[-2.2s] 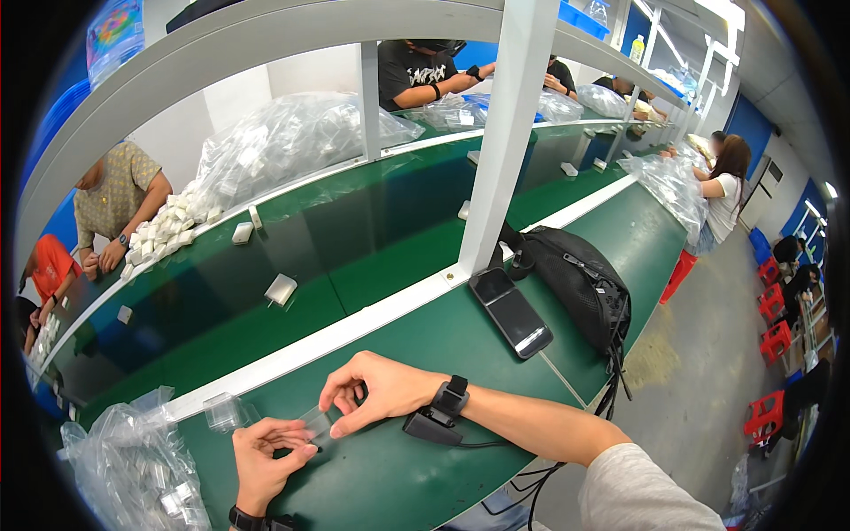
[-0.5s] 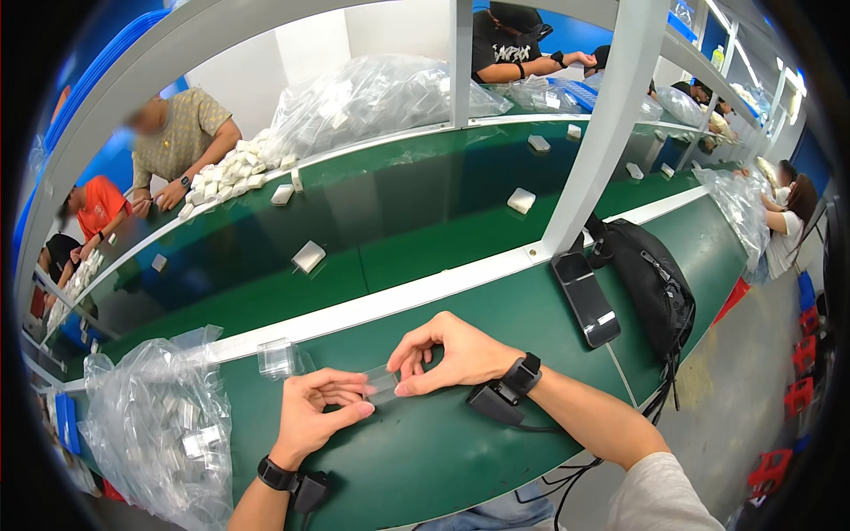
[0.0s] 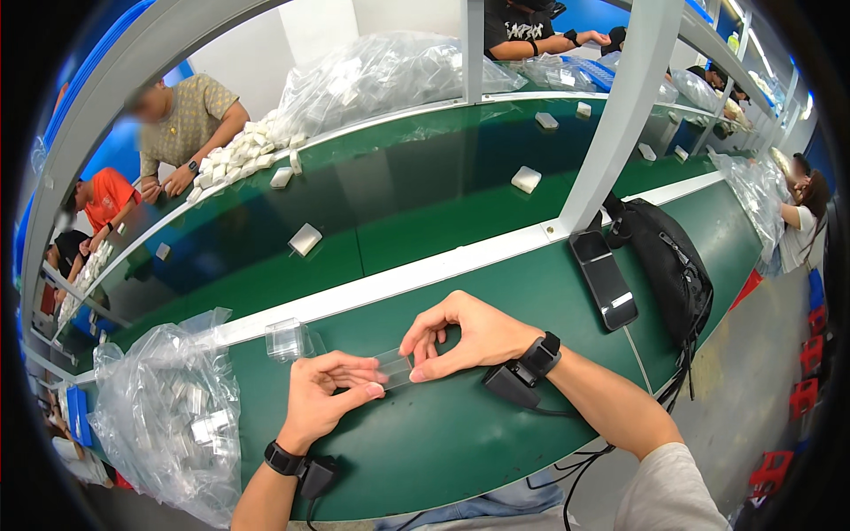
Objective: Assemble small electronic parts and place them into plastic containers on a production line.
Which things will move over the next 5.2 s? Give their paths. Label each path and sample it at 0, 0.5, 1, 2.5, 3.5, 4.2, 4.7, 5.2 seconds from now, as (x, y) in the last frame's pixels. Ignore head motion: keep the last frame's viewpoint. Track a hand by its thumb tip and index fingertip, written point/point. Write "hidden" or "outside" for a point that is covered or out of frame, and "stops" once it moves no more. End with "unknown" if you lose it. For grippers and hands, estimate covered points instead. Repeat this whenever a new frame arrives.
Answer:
clear plastic sleeve case: (393, 368) (393, 370) (394, 370) (396, 381) (411, 391) (391, 376) (389, 379) (391, 385)
white charger plug: (526, 179) (526, 179) (526, 179) (526, 179) (433, 209) (433, 364) (420, 346) (407, 365)
left hand: (378, 386)/(375, 364) (375, 384)/(374, 363) (373, 383)/(374, 365) (378, 382)/(381, 379) (415, 382)/(382, 377) (411, 397)/(394, 357) (406, 400)/(387, 355) (411, 400)/(387, 358)
right hand: (419, 377)/(412, 360) (419, 376)/(409, 360) (420, 374)/(409, 360) (413, 324)/(412, 323) (443, 212)/(431, 196) (438, 347)/(426, 338) (426, 351)/(419, 347) (412, 376)/(408, 372)

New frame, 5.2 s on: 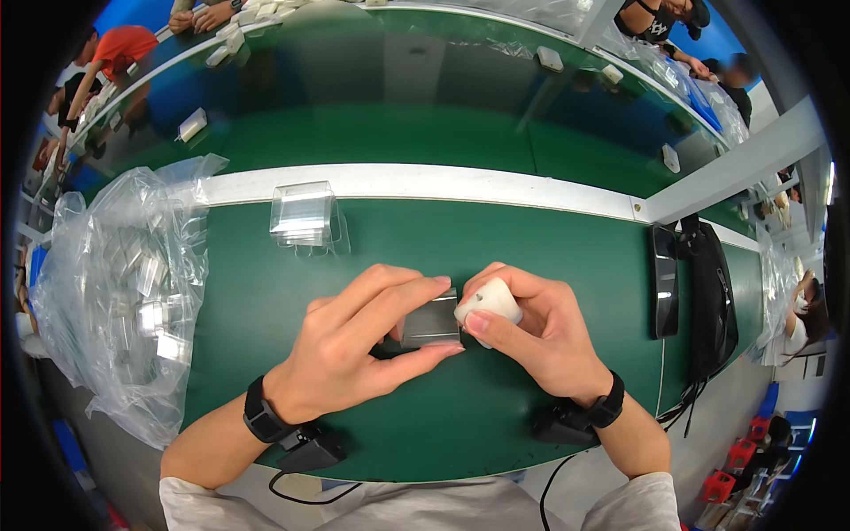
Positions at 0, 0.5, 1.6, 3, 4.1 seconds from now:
clear plastic sleeve case: (430, 320) (432, 324) (433, 327) (412, 318) (435, 343)
white charger plug: (487, 308) (482, 311) (472, 325) (465, 310) (459, 335)
left hand: (445, 345)/(443, 283) (443, 339)/(444, 282) (444, 350)/(446, 293) (431, 338)/(429, 277) (446, 357)/(457, 303)
right hand: (470, 319)/(460, 309) (467, 329)/(463, 312) (487, 317)/(483, 302) (489, 315)/(482, 307) (483, 327)/(466, 311)

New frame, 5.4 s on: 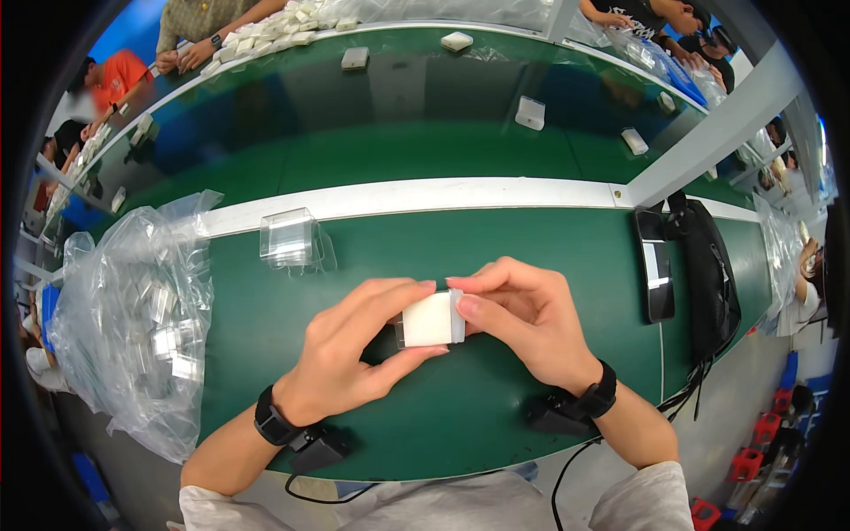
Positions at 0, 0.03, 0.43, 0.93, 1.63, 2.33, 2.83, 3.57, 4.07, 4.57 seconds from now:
clear plastic sleeve case: (422, 320) (422, 321) (426, 331) (422, 333) (426, 322) (422, 325) (418, 322) (418, 320) (418, 337) (418, 324)
white charger plug: (433, 320) (433, 321) (435, 331) (432, 331) (434, 322) (432, 324) (428, 321) (427, 320) (428, 337) (426, 320)
left hand: (438, 345)/(430, 284) (438, 346)/(429, 285) (439, 354)/(434, 296) (440, 360)/(430, 299) (432, 356)/(426, 282) (432, 354)/(423, 288) (432, 351)/(421, 286) (430, 345)/(426, 288) (432, 363)/(419, 297) (438, 349)/(418, 294)
right hand: (462, 307)/(453, 294) (462, 307)/(454, 297) (466, 320)/(458, 312) (471, 330)/(456, 308) (467, 336)/(452, 283) (458, 341)/(434, 294) (455, 343)/(435, 291) (458, 331)/(455, 323) (453, 367)/(434, 321) (449, 347)/(435, 303)

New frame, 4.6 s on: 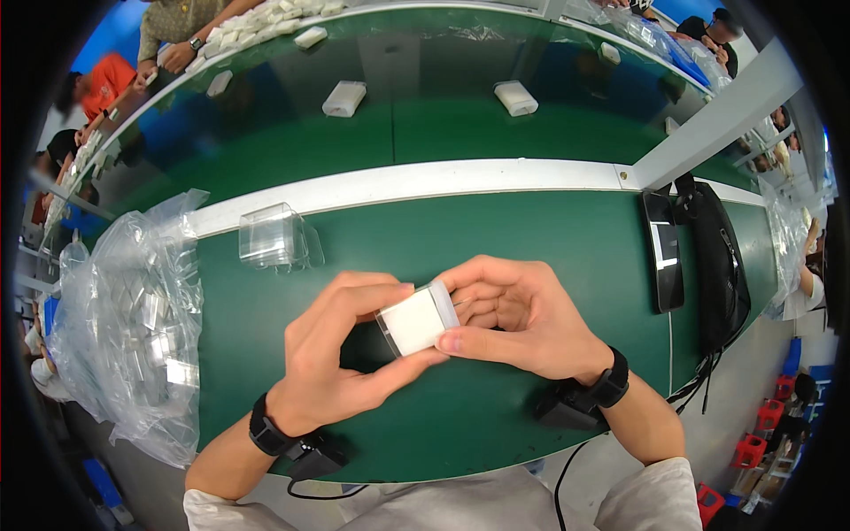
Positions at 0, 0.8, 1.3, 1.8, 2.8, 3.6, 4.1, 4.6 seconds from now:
clear plastic sleeve case: (410, 323) (409, 336) (395, 296) (401, 319) (410, 325) (399, 328) (417, 325) (426, 340)
white charger plug: (418, 319) (411, 332) (395, 296) (405, 316) (410, 321) (398, 322) (417, 321) (427, 336)
left hand: (433, 348)/(408, 291) (409, 331)/(402, 296) (370, 298)/(383, 313) (365, 316)/(359, 265) (411, 330)/(397, 286) (415, 324)/(398, 279) (410, 319)/(395, 267) (395, 298)/(394, 280)
right hand: (444, 347)/(428, 299) (445, 322)/(424, 296) (422, 328)/(399, 274) (393, 316)/(374, 274) (441, 329)/(431, 284) (439, 322)/(429, 279) (435, 298)/(421, 275) (428, 301)/(419, 284)

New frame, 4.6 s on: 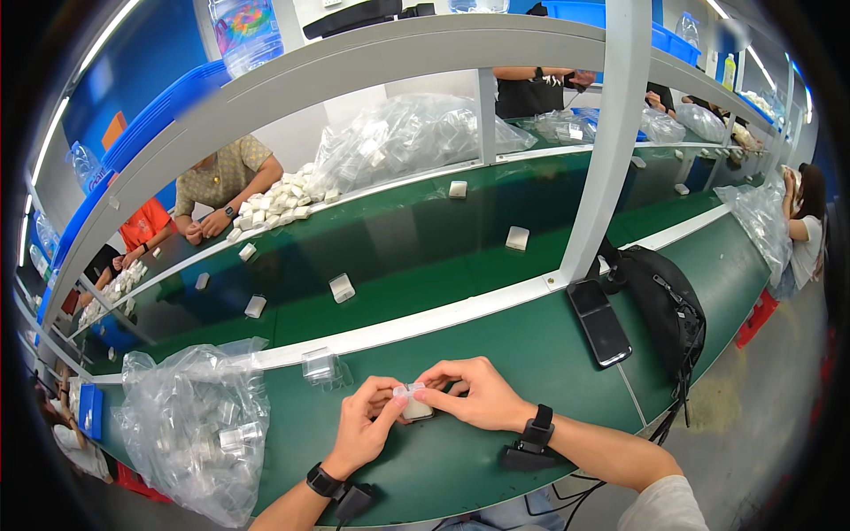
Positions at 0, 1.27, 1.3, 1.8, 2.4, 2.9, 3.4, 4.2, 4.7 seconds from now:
clear plastic sleeve case: (413, 404) (438, 441) (439, 438) (384, 289) (319, 304) stops
white charger plug: (413, 401) (443, 445) (444, 440) (384, 290) (319, 304) stops
left hand: (404, 397)/(403, 388) (426, 451)/(444, 460) (428, 450)/(444, 458) (386, 277)/(376, 280) (427, 309)/(417, 294) (512, 462)/(500, 403) (503, 448)/(496, 420) (504, 455)/(501, 413) (511, 461)/(508, 423)
right hand: (421, 394)/(418, 386) (435, 362)/(446, 378) (435, 361)/(446, 377) (435, 360)/(446, 372) (438, 351)/(448, 364) (404, 323)/(416, 337) (382, 354)/(399, 359) (348, 367)/(365, 371) (353, 357)/(371, 358)

